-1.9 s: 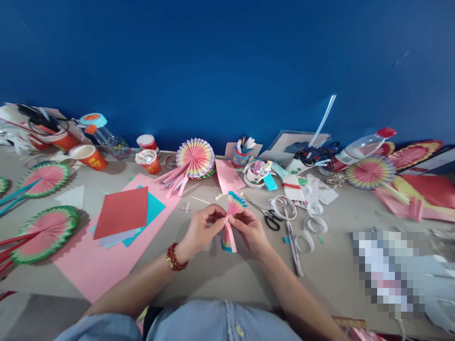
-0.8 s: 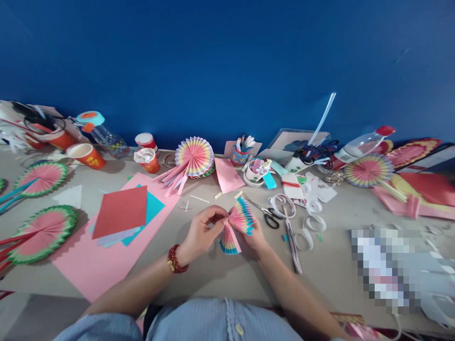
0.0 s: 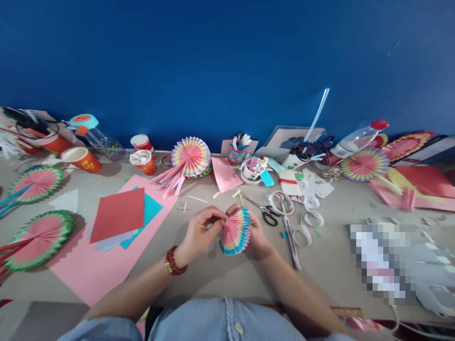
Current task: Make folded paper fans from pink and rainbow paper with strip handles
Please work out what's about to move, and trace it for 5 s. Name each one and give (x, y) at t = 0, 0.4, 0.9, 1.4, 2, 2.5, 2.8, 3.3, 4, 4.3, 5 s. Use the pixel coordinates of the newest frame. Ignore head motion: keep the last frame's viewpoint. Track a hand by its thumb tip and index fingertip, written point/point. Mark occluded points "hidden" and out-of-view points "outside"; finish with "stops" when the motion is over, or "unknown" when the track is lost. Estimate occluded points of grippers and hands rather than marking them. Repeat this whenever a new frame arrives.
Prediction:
pink pleated paper fan piece with blue rainbow edge: (235, 231) (234, 229) (234, 228) (232, 224) (233, 231) (231, 232) (231, 232) (232, 236) (233, 246) (233, 249) (239, 237)
left hand: (223, 220)/(226, 221) (223, 220)/(226, 220) (223, 220)/(226, 221) (222, 220)/(223, 220) (224, 220)/(226, 219) (224, 220)/(224, 219) (224, 221)/(224, 221) (224, 223)/(227, 226) (228, 228)/(235, 227) (232, 234)/(236, 219) (233, 224)/(238, 221)
right hand: (230, 223)/(232, 221) (231, 224)/(233, 218) (231, 222)/(233, 216) (231, 224)/(231, 215) (234, 224)/(231, 224) (234, 225)/(229, 225) (232, 226)/(229, 223) (236, 225)/(232, 224) (233, 235)/(235, 231) (232, 232)/(235, 232) (234, 224)/(235, 224)

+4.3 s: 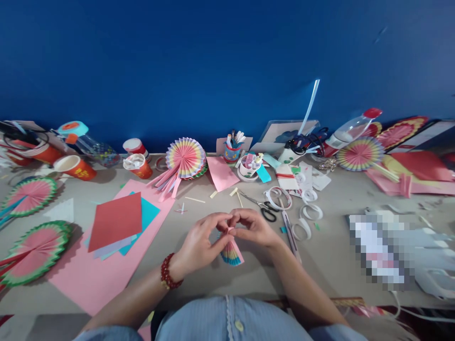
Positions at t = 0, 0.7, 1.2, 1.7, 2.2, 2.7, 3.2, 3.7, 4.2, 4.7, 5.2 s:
pink pleated paper fan piece with blue rainbow edge: (231, 249) (237, 237) (222, 241) (216, 238) (218, 240) (228, 247) (229, 224) (225, 216) (226, 219) (224, 219) (223, 216)
left hand: (229, 234)/(232, 219) (230, 224)/(235, 220) (227, 224)/(224, 225) (221, 225)/(221, 230) (220, 231)/(221, 233) (228, 232)/(225, 230) (224, 220)/(224, 209) (220, 213)/(220, 205) (219, 218)/(222, 208) (214, 215)/(221, 211) (216, 214)/(221, 217)
right hand: (230, 232)/(233, 232) (231, 223)/(232, 223) (227, 225)/(230, 225) (225, 230)/(227, 227) (226, 231)/(229, 236) (231, 229)/(231, 229) (259, 213)/(233, 198) (230, 226)/(236, 190) (236, 216)/(229, 207) (226, 225)/(229, 197) (224, 224)/(251, 191)

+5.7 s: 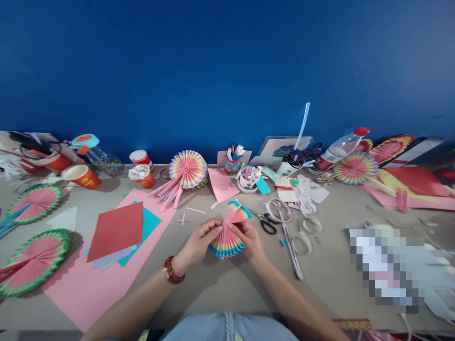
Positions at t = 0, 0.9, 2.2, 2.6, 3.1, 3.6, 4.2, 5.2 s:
pink pleated paper fan piece with blue rainbow edge: (229, 232) (229, 229) (230, 238) (226, 232) (233, 228) (229, 231) (219, 229) (222, 229)
left hand: (222, 227)/(226, 229) (223, 232)/(225, 239) (218, 227)/(224, 230) (217, 224)/(221, 231) (218, 227)/(223, 231) (224, 229)/(224, 236) (220, 226)/(221, 230) (223, 229)/(223, 232)
right hand: (228, 224)/(225, 221) (226, 229)/(229, 232) (241, 225)/(237, 216) (240, 229)/(232, 214) (226, 230)/(226, 227) (226, 232)/(229, 235) (268, 213)/(262, 210) (318, 175)/(320, 180)

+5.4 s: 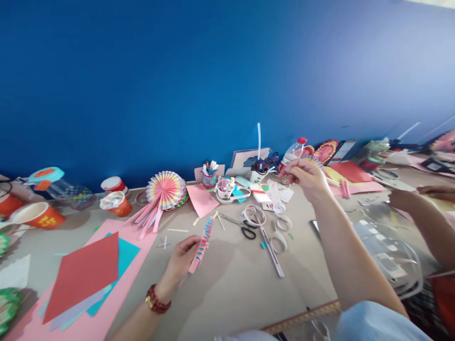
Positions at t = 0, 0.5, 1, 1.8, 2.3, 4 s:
pink pleated paper fan piece with blue rainbow edge: (202, 245) (189, 242) (193, 244) (194, 236) (205, 231) (198, 222)
white card wound with red thread: (260, 193) (256, 200) (251, 209) (257, 218) stops
left hand: (205, 242)/(206, 246) (198, 236)/(205, 232) (200, 241)/(206, 248) (197, 234)/(198, 237) (203, 233)/(205, 240) (198, 223)/(197, 226)
right hand: (284, 168)/(288, 171) (237, 220)/(239, 223) (224, 226)/(225, 230) (203, 240)/(203, 237) (204, 230)/(207, 233) (221, 228)/(219, 230)

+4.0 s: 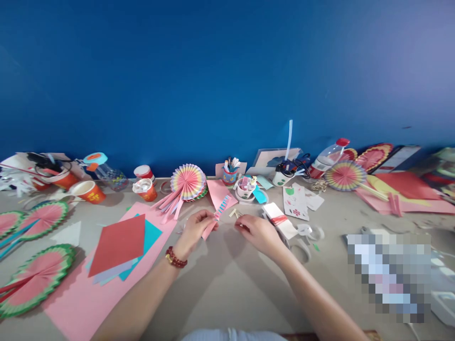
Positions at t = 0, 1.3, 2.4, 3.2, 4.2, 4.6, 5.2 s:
pink pleated paper fan piece with blue rainbow edge: (216, 216) (220, 221) (225, 231) (209, 209) (225, 231) (225, 232) (215, 211)
white card wound with red thread: (280, 221) (281, 226) (276, 228) (269, 229) (238, 253) (239, 247) (233, 251)
left hand: (216, 216)/(215, 220) (215, 219)/(215, 223) (212, 222)/(212, 229) (210, 211)/(210, 215) (211, 223)/(211, 230) (215, 224)/(216, 228) (208, 215)/(208, 218)
right hand: (238, 226)/(236, 227) (233, 210)/(233, 215) (230, 218)/(228, 224) (225, 223)/(229, 229) (230, 215)/(228, 219) (227, 213)/(227, 218) (225, 226)/(222, 231)

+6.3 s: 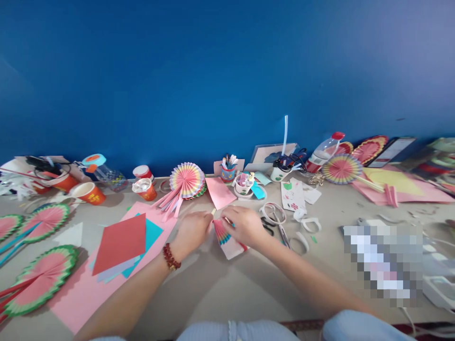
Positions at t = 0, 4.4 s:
pink pleated paper fan piece with blue rainbow edge: (223, 230) (202, 245)
left hand: (210, 221)/(209, 227) (209, 245)/(208, 245)
right hand: (224, 218)/(224, 222) (214, 237)/(217, 239)

